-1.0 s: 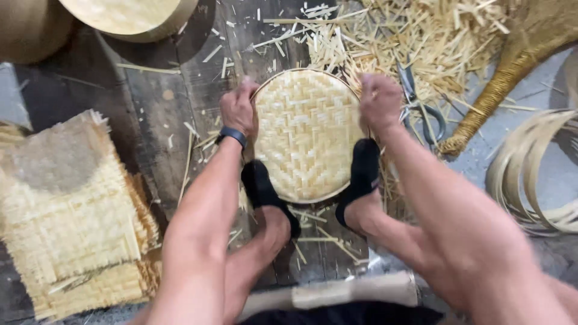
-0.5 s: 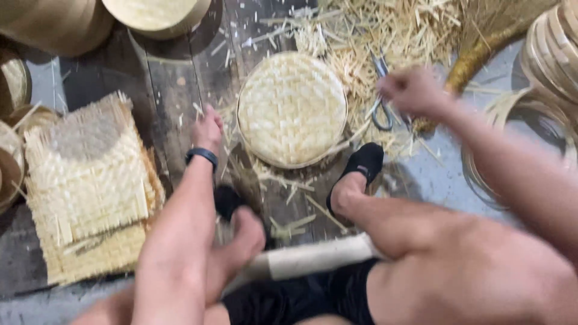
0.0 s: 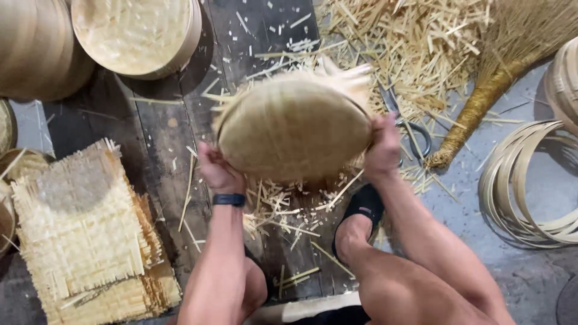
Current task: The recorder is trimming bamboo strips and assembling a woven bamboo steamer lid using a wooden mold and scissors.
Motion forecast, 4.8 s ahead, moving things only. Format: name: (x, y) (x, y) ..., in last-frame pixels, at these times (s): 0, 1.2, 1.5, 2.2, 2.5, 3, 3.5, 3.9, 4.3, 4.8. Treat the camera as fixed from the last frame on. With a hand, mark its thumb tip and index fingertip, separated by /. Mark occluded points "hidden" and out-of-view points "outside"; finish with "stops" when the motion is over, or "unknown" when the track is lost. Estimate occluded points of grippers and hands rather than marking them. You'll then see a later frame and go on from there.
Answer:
round woven bamboo steamer lid: (294, 126) (290, 156) (292, 157) (291, 165) (290, 166) (290, 164) (290, 164) (291, 165) (290, 169) (286, 170)
round wooden mold with handle frame: hidden (290, 161) (291, 162) (289, 168) (287, 167) (286, 166) (289, 166) (289, 167) (288, 172) (284, 172)
large metal scissors: (403, 125) (383, 162) (355, 144) (364, 137) (359, 141) (359, 135) (362, 138) (359, 136) (350, 137) (342, 138)
left hand: (201, 145)/(219, 145) (326, 169)/(301, 131) (323, 171)/(304, 134) (314, 195)/(319, 154) (307, 201)/(320, 163) (302, 201)/(311, 169) (316, 198)/(301, 157) (304, 208)/(305, 163) (298, 214)/(306, 170) (323, 180)/(288, 139)
right hand: (393, 115)/(360, 115) (375, 174)/(394, 172) (356, 158)/(376, 152) (364, 149)/(384, 139) (367, 142)/(375, 135) (368, 147)/(379, 136) (362, 148)/(381, 142) (367, 146)/(380, 137) (362, 148)/(374, 133) (354, 143)/(364, 135)

